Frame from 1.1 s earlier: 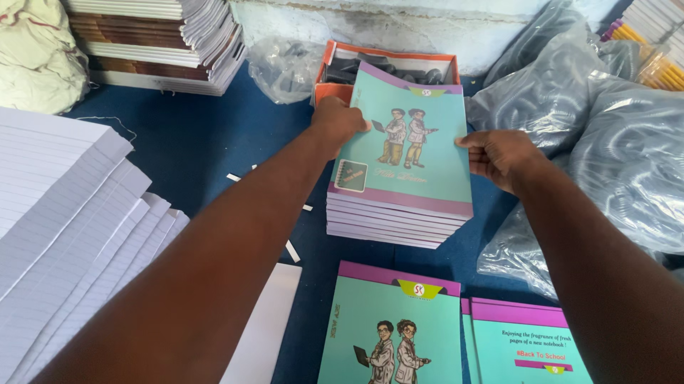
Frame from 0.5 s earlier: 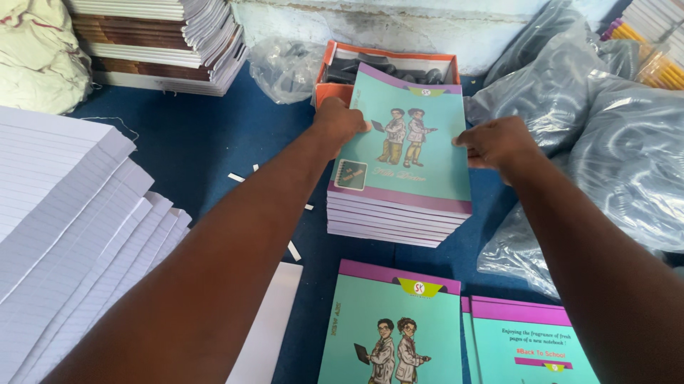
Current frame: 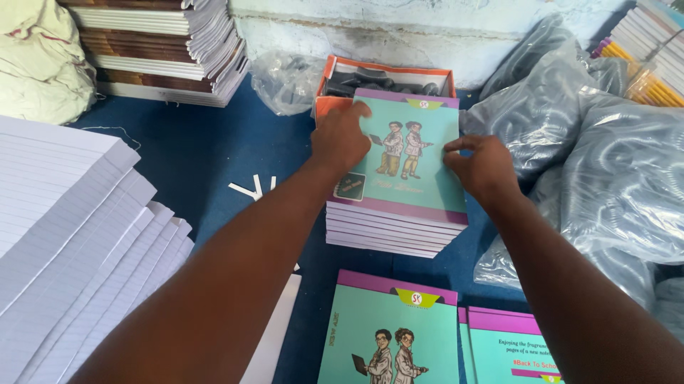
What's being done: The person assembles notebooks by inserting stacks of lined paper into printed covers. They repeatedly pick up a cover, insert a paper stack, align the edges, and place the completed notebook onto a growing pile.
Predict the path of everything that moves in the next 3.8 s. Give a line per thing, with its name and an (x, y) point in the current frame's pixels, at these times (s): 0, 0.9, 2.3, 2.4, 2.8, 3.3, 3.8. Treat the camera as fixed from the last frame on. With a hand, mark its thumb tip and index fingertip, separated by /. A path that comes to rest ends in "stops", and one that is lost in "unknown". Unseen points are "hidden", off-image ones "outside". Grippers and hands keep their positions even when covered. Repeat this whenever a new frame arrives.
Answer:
left hand: (367, 140)/(365, 116) (394, 167)/(372, 139) (361, 346)/(356, 300) outside/(364, 353) outside outside outside/(84, 343)
right hand: (449, 160)/(449, 150) (391, 194)/(410, 175) (425, 316)/(429, 306) (416, 368)/(424, 354) outside outside outside

